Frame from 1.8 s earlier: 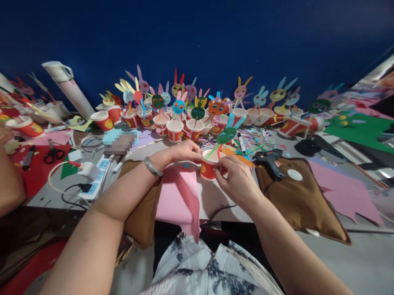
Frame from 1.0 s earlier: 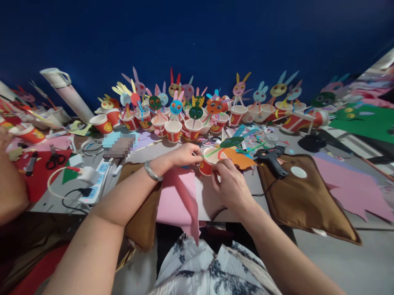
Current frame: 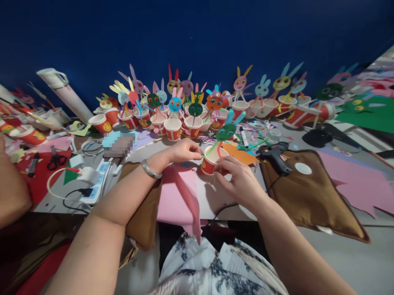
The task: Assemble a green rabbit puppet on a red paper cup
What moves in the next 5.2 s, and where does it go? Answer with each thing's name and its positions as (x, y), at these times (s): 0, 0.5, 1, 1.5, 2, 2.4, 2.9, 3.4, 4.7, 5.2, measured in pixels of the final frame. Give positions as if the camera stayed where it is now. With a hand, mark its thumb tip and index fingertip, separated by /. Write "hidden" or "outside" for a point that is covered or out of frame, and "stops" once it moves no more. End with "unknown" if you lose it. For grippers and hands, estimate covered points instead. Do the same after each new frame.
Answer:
red paper cup with green rabbit puppet: (214, 157) (211, 161) (208, 164) (210, 166) (211, 166) (206, 166) (208, 160) (210, 157) (216, 156) (213, 156)
right hand: (218, 171)/(215, 174) (214, 161)/(210, 163) (213, 165)/(208, 165) (207, 156)/(206, 158) unknown

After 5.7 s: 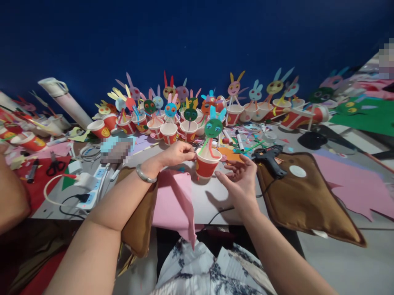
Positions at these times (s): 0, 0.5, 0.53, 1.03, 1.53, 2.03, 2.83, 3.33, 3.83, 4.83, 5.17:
red paper cup with green rabbit puppet: (207, 158) (212, 157) (212, 157) (214, 156) (214, 156) (213, 157) (214, 158) (210, 164) stops
small pink paper cutout: hidden hidden hidden (200, 155) (200, 154) (200, 154) (197, 151) (195, 152) (195, 153) (211, 169) (216, 173)
left hand: (195, 157)/(191, 160) (198, 156)/(196, 158) (198, 156)/(196, 158) (199, 154)/(197, 158) (199, 154)/(198, 157) (200, 155)/(199, 157) (198, 151)/(195, 154) (195, 152)/(194, 154) (196, 153)/(195, 154) (211, 163)/(206, 167) (216, 169)/(208, 179)
right hand: (215, 170)/(236, 156) (202, 173)/(208, 160) (202, 173)/(208, 160) (205, 174)/(214, 157) (205, 172)/(214, 159) (205, 173)/(212, 161) (205, 173)/(214, 158) (201, 178)/(215, 153) (217, 181)/(234, 155) (213, 168)/(214, 175) (220, 182)/(217, 182)

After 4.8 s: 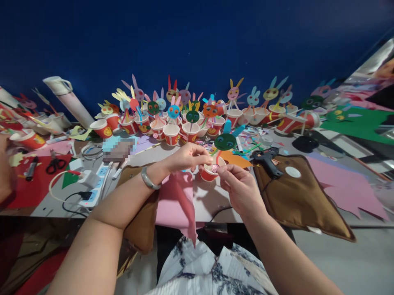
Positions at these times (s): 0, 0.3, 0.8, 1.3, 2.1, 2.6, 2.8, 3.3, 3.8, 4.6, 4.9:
black hot glue gun: (267, 161) (267, 161) (267, 161) (266, 159) (261, 198) (243, 193) stops
left hand: (215, 161)/(210, 166) (221, 167)/(213, 176) (217, 174)/(211, 176) (211, 168)/(208, 171) (215, 170)/(207, 171) stops
right hand: (217, 167)/(217, 174) (223, 180)/(222, 179) (222, 185)/(219, 180) (266, 167)/(273, 164) (252, 207)/(241, 201) (236, 203)/(231, 204) (238, 203)/(232, 204) (237, 203)/(233, 206) (237, 203)/(233, 207) (235, 204)/(233, 208) (236, 204)/(234, 210)

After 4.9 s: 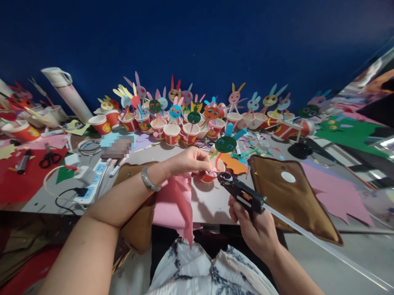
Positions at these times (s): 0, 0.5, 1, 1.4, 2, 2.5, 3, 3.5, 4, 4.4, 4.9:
black hot glue gun: (243, 194) (243, 194) (240, 193) (247, 194) (240, 193) (240, 193) (240, 193) (240, 192) (240, 193) (266, 177) (255, 177)
small pink paper cutout: (214, 173) (214, 173) (214, 169) (212, 171) (213, 171) (213, 171) (213, 171) (213, 172) (212, 171) (209, 162) (205, 162)
left hand: (215, 170)/(207, 172) (215, 171)/(207, 171) (214, 170)/(206, 170) (212, 168)/(206, 169) (215, 169)/(206, 170) (215, 170)/(207, 171) (214, 169)/(206, 170) (216, 170)/(207, 170) (214, 170)/(207, 171) (207, 162)/(200, 162) (202, 159)/(199, 161)
right hand: (234, 206)/(232, 212) (234, 205)/(232, 210) (233, 203)/(234, 212) (237, 203)/(235, 208) (232, 202)/(233, 213) (233, 202)/(234, 213) (234, 203)/(234, 212) (233, 202)/(233, 211) (233, 202)/(234, 210) (265, 188)/(268, 180) (255, 180)/(259, 170)

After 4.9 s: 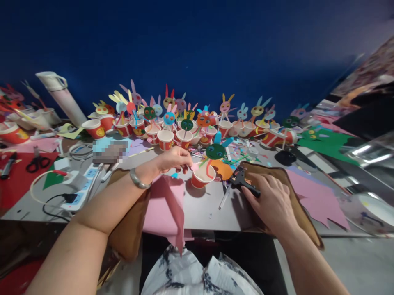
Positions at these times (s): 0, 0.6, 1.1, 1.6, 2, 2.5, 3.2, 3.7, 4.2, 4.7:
small pink paper cutout: (195, 167) (200, 172) (201, 173) (204, 178) (198, 177) (188, 163) (191, 164) stops
left hand: (193, 164)/(190, 166) (198, 169)/(195, 173) (200, 171)/(196, 174) (202, 179)/(201, 172) (204, 179)/(195, 180) (190, 165)/(185, 163) (194, 167)/(186, 167) (193, 165)/(188, 166) (194, 167)/(185, 169) (194, 168)/(183, 169)
right hand: (243, 184)/(246, 175) (204, 180)/(204, 180) (203, 179)/(203, 179) (204, 182)/(205, 183) (198, 181)/(199, 183) (206, 183)/(233, 161) (199, 177)/(219, 155) (200, 177)/(219, 154) (201, 175)/(217, 152) (200, 178)/(215, 152)

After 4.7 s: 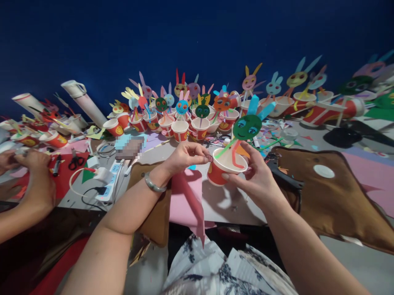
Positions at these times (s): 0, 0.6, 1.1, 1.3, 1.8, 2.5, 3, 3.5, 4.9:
red paper cup with green rabbit puppet: (229, 161) (228, 160) (228, 160) (227, 161) (227, 162) (227, 159) (222, 154) (222, 151) (223, 150)
small pink paper cutout: (211, 157) (209, 155) (209, 155) (209, 155) (209, 152) (210, 147) hidden hidden hidden
left hand: (213, 160)/(200, 162) (213, 159)/(199, 156) (215, 160)/(206, 151) (215, 160)/(206, 151) (214, 159)/(208, 150) (211, 156)/(209, 145) (208, 152)/(207, 141) (208, 149)/(206, 139) (210, 147)/(207, 138)
right hand: (221, 171)/(238, 140) (220, 170)/(237, 140) (220, 170)/(230, 146) (219, 170)/(230, 148) (218, 171)/(229, 150) (220, 168)/(234, 141) (217, 163)/(230, 135) (218, 161)/(233, 133) (218, 158)/(235, 130)

